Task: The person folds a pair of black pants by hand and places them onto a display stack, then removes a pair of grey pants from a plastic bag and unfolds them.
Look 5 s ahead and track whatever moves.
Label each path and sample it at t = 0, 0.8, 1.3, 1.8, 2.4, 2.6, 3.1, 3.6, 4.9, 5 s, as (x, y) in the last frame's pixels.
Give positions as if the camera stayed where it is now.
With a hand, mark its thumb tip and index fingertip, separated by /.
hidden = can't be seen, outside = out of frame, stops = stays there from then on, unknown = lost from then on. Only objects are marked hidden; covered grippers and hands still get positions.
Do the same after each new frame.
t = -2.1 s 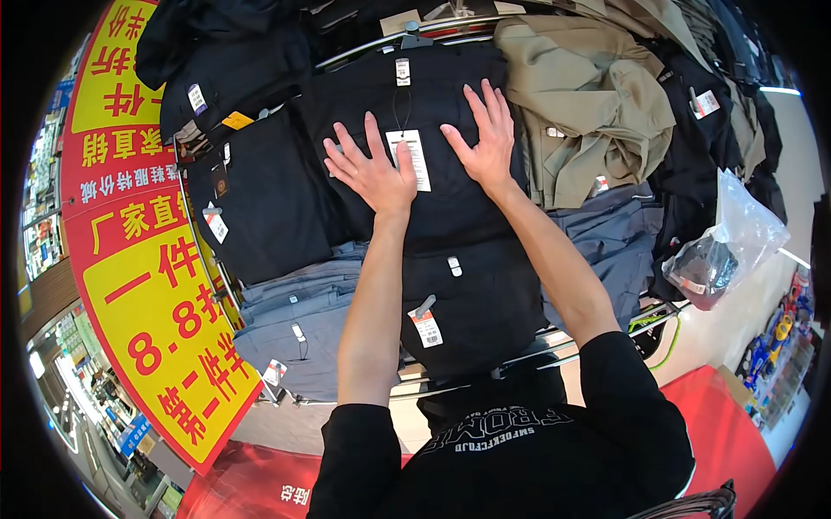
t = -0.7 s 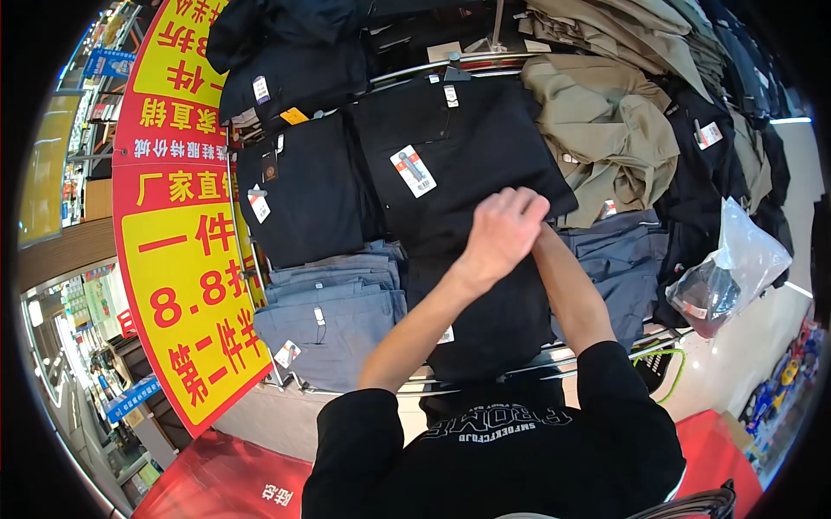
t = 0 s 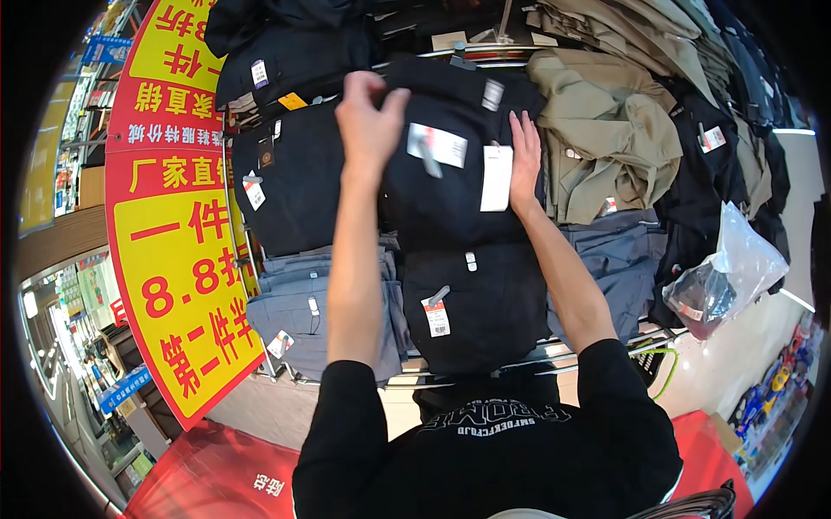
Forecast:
left hand: (402, 89)/(379, 88) (442, 177)/(389, 159) (444, 165)/(421, 132) (428, 338)/(428, 329) (473, 336)/(458, 338) (464, 327)/(452, 329) (531, 363)/(524, 362) (674, 384)/(670, 381) (711, 331)/(718, 314) (706, 334)/(717, 316)
right hand: (493, 146)/(515, 115) (478, 160)/(503, 124) (478, 147)/(489, 117) (533, 339)/(545, 322) (575, 379)/(580, 368) (572, 387)/(577, 378) (578, 385)/(580, 378) (652, 404)/(652, 401) (625, 440)/(622, 438) (629, 435)/(626, 433)

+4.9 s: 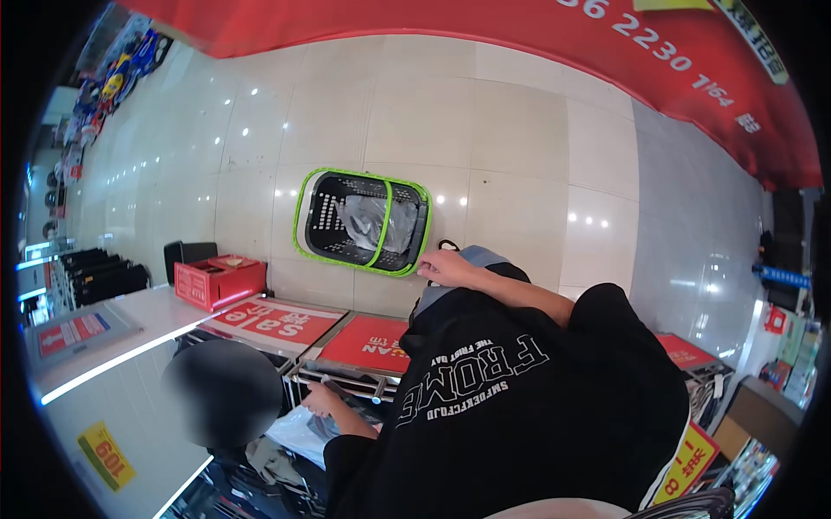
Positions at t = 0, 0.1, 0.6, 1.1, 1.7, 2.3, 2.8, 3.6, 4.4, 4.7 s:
translucent plastic zip bag: (309, 435) (309, 435) (309, 435) (309, 435) (309, 435) (309, 435) (333, 441) (403, 492) (442, 505) (444, 477)
grey pants: (352, 427) (352, 427) (352, 427) (352, 427) (352, 427) (352, 427) (353, 436) (421, 482) (452, 503) (447, 482)
left hand: (309, 384)/(308, 402) (312, 378)/(307, 396) (391, 379)/(385, 384) (464, 416)/(464, 413) (470, 432)/(469, 427) (413, 438)/(415, 431) (433, 441)/(434, 433) (468, 495)/(453, 487) outside (486, 513)/(486, 507)
right hand: (421, 273)/(423, 267) (413, 278)/(415, 271) (414, 350)/(410, 343) (408, 407)/(406, 405) (351, 436)/(326, 428) (356, 430)/(332, 424) (314, 442)/(296, 425) outside (410, 500)/(395, 500) (407, 483)/(394, 490)

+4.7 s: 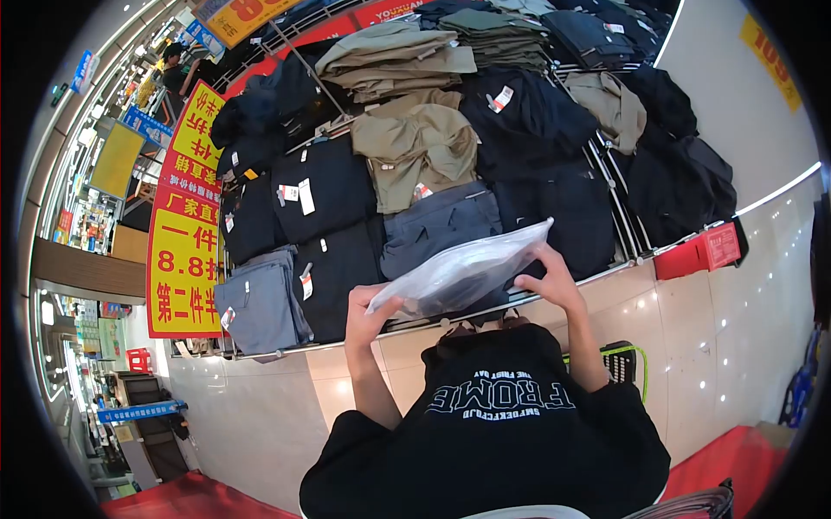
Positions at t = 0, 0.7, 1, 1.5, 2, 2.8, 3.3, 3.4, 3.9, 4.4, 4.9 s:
translucent plastic zip bag: (461, 275) (432, 287) (436, 293) (472, 304) (464, 297) (474, 306) (470, 294) (467, 300) (486, 293) (490, 272) (430, 251)
grey pants: (461, 288) (442, 298) (448, 303) (464, 320) (467, 312) (459, 314) (472, 315) (474, 315) (485, 317) (491, 276) (631, 295)
left hand: (398, 298)/(401, 296) (349, 284)/(351, 278) (366, 293)/(362, 290) (438, 318)/(414, 319) (428, 283)/(413, 301) (437, 290)/(416, 308) (481, 303)/(460, 316) (486, 312)/(466, 323) (355, 281)/(368, 286) (391, 269)/(412, 261) (314, 264)/(332, 245)
right hand: (515, 279)/(521, 245) (508, 258)/(510, 251) (506, 271)/(508, 264) (490, 354)/(498, 322) (509, 316)/(507, 302) (466, 364)/(460, 357) (446, 317)/(442, 298) (450, 312)/(446, 294) (484, 277)/(478, 269) (565, 288)/(555, 267) (675, 313)/(670, 285)

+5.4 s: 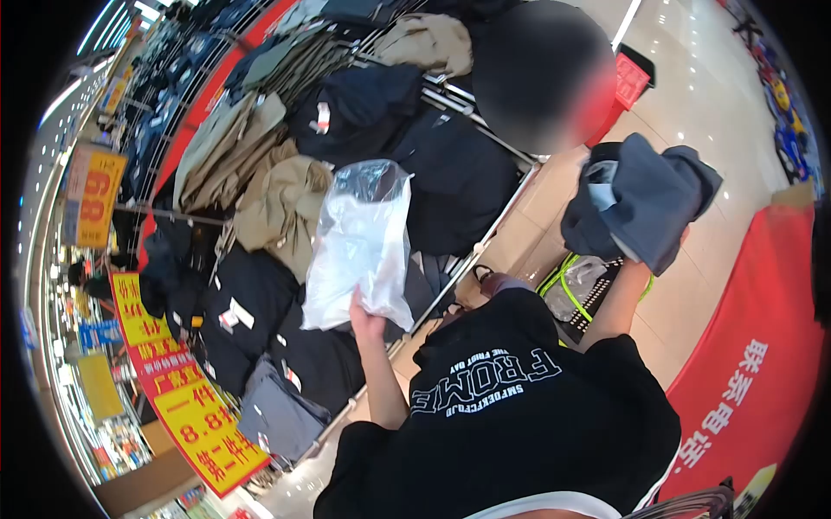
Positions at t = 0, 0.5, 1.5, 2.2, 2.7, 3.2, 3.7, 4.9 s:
translucent plastic zip bag: (360, 247) (418, 59) (471, 121) stops
grey pants: (639, 205) (630, 223) (388, 286) (330, 368) (339, 342) (347, 334) (358, 303) (326, 344)
left hand: (351, 285)/(362, 273) (432, 45)/(444, 35) (358, 299)/(379, 278) (305, 396)/(309, 376) (316, 383)/(309, 392) (358, 350)/(338, 359) (340, 385)/(326, 388) (317, 411)/(313, 408)
right hand: (681, 231)/(671, 199) (664, 252)/(654, 217) (412, 268)/(374, 280) (333, 352)/(312, 352) (368, 309)/(363, 286) (367, 310)/(358, 309) (392, 239)/(402, 240) (295, 404)/(293, 398)

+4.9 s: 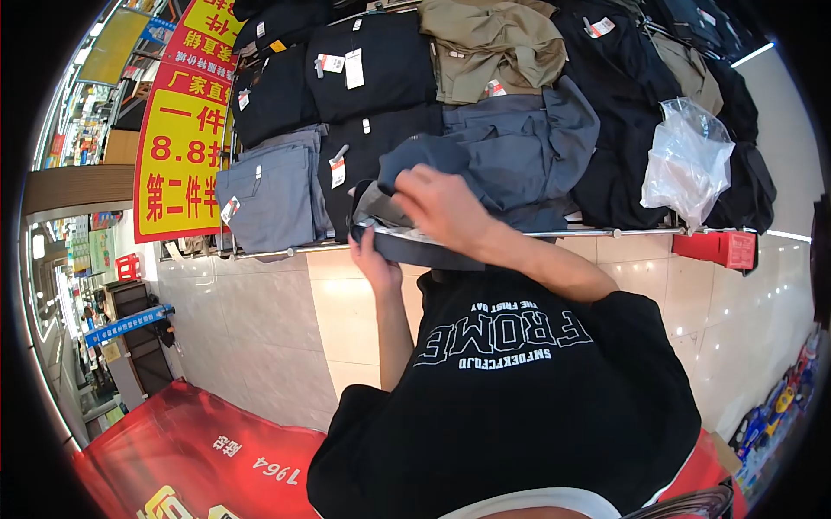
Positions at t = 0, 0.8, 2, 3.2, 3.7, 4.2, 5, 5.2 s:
grey pants: (487, 175) (473, 187) (467, 185) (468, 187) (467, 189) (486, 185) (460, 195) (459, 193)
left hand: (369, 227)/(361, 219) (353, 249)/(342, 255) (290, 185)/(286, 174) (363, 231)/(362, 241) (422, 249)/(424, 253) (370, 271)/(376, 266) (364, 285)/(364, 282) (366, 281)/(366, 279)
right hand: (403, 201)/(409, 193) (433, 166)/(445, 162) (431, 198)/(437, 186) (549, 132)/(571, 129) (571, 142)/(574, 141) (627, 184)/(624, 185) (574, 199)/(589, 174) (597, 189)/(601, 174)

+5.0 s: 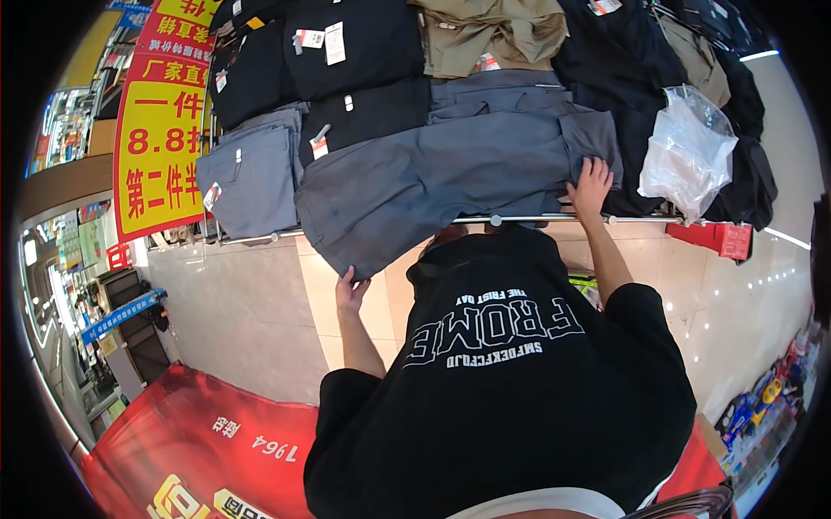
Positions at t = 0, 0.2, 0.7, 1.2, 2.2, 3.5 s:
grey pants: (448, 175) (447, 172) (480, 165) (483, 166) (490, 165) (480, 184)
left hand: (350, 267)/(351, 263) (352, 263)/(352, 260) (356, 248)/(365, 245) (347, 249)/(357, 238) (347, 249)/(355, 238) unknown
right hand: (569, 182)/(586, 158) (593, 173)/(598, 158) (679, 173)/(674, 178) (663, 171)/(682, 177) (604, 174)/(611, 179) (645, 157)/(660, 165)

